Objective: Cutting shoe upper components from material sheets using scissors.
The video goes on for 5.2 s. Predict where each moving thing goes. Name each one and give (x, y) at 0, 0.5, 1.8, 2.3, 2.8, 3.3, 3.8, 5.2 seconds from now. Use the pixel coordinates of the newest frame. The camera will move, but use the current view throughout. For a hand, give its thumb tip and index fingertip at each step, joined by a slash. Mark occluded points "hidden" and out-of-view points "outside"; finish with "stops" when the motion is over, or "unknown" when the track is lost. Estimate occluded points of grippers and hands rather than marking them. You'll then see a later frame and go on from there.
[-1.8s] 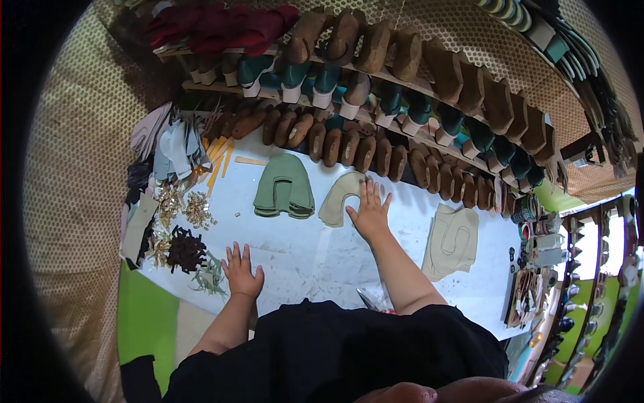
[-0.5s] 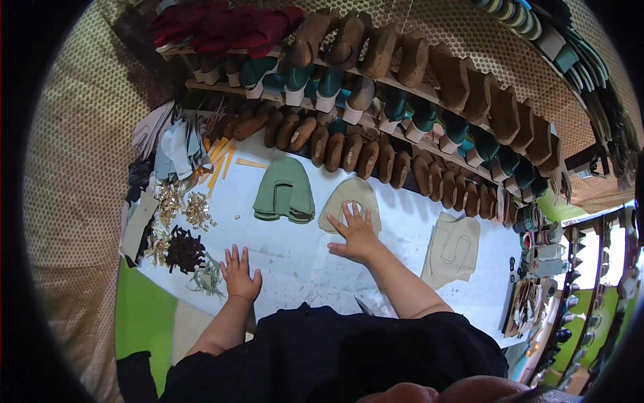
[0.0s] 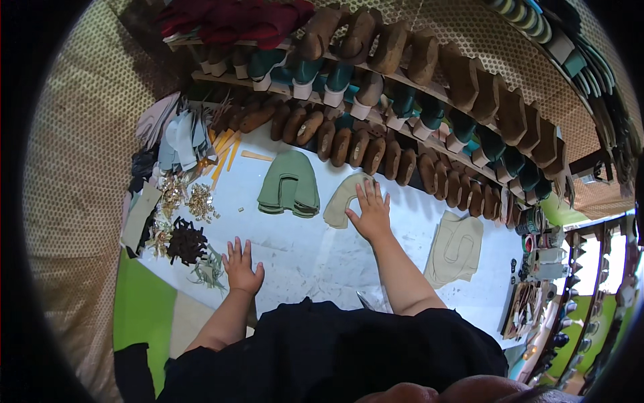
U-shaped shoe upper piece, green with beige back: (292, 164) (292, 164) (292, 173) (370, 266) (314, 263) (315, 258) (316, 251) (298, 267)
right hand: (347, 211)/(358, 185) (321, 210)/(340, 186) (303, 169)/(308, 167) (365, 244)/(366, 234) (320, 317)/(324, 296) (389, 327)/(406, 312) (391, 324)/(407, 306) (385, 318)/(394, 302)

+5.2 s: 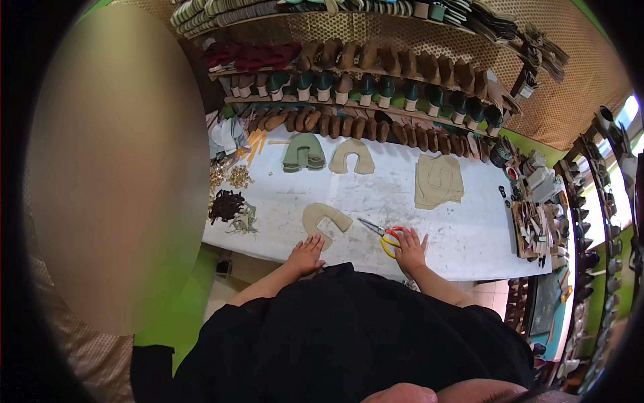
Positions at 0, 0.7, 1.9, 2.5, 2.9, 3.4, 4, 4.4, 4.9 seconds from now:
scissors with red and yellow handles: (384, 236) (381, 237) (371, 242) (347, 252) stops
left hand: (323, 263)/(321, 240) (329, 248)/(327, 239) (328, 252)/(328, 243) stops
right hand: (396, 251)/(400, 233) (393, 252)/(398, 237) (372, 252)/(377, 252) (351, 253)/(363, 269) (348, 252)/(359, 269) (345, 253)/(355, 266) stops

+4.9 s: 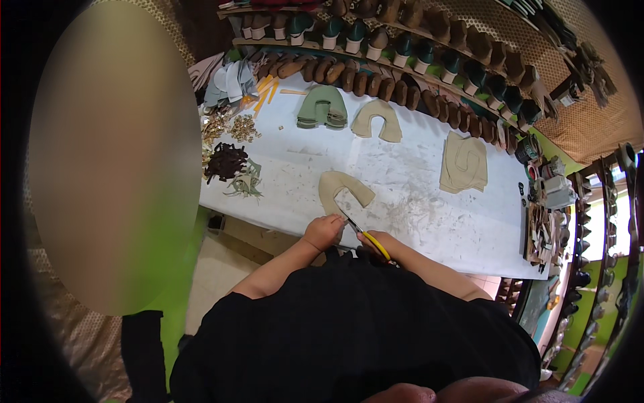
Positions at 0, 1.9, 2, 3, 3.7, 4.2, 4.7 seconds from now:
U-shaped shoe upper piece, green with beige back: (333, 180) (331, 189) (331, 189) (330, 195) (328, 197) (328, 200) (347, 201)
scissors with red and yellow handles: (362, 234) (353, 235) (353, 235) (355, 235) (356, 237) (357, 236) (385, 227)
left hand: (340, 227)/(342, 221) (340, 233)/(341, 227) (340, 233)/(341, 227) (345, 232)/(347, 228) (342, 234)/(344, 229) (342, 231)/(345, 222) (327, 192)/(335, 181)
right hand: (357, 233)/(368, 249) (346, 236)/(360, 244) (346, 236)/(359, 244) (346, 235)/(356, 245) (346, 238)/(356, 245) (350, 235)/(355, 246) (378, 217)/(374, 237)

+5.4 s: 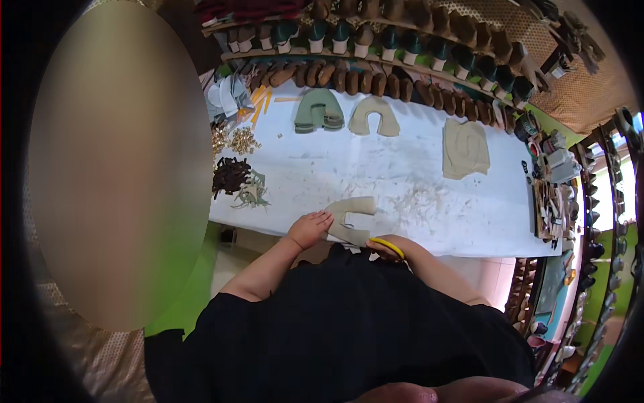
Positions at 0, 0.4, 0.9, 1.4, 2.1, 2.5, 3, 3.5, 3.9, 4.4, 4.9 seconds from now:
scissors with red and yellow handles: (376, 243) (374, 254) (367, 255) stops
left hand: (322, 226)/(331, 217) (334, 239)/(341, 229) (333, 239)/(342, 231) (334, 238)/(341, 232) (334, 238)/(341, 232) (340, 241)/(344, 233) (334, 240)/(340, 233) (337, 241)/(340, 236) stops
right hand: (367, 242)/(375, 255) (366, 252)/(377, 266) (358, 257)/(367, 264) (356, 258)/(366, 262) (353, 256)/(365, 260) (355, 255)/(365, 260) (354, 255)/(364, 259) (353, 254)/(365, 259) (356, 253)/(365, 258) (354, 257)/(368, 259) (353, 256)/(363, 263)

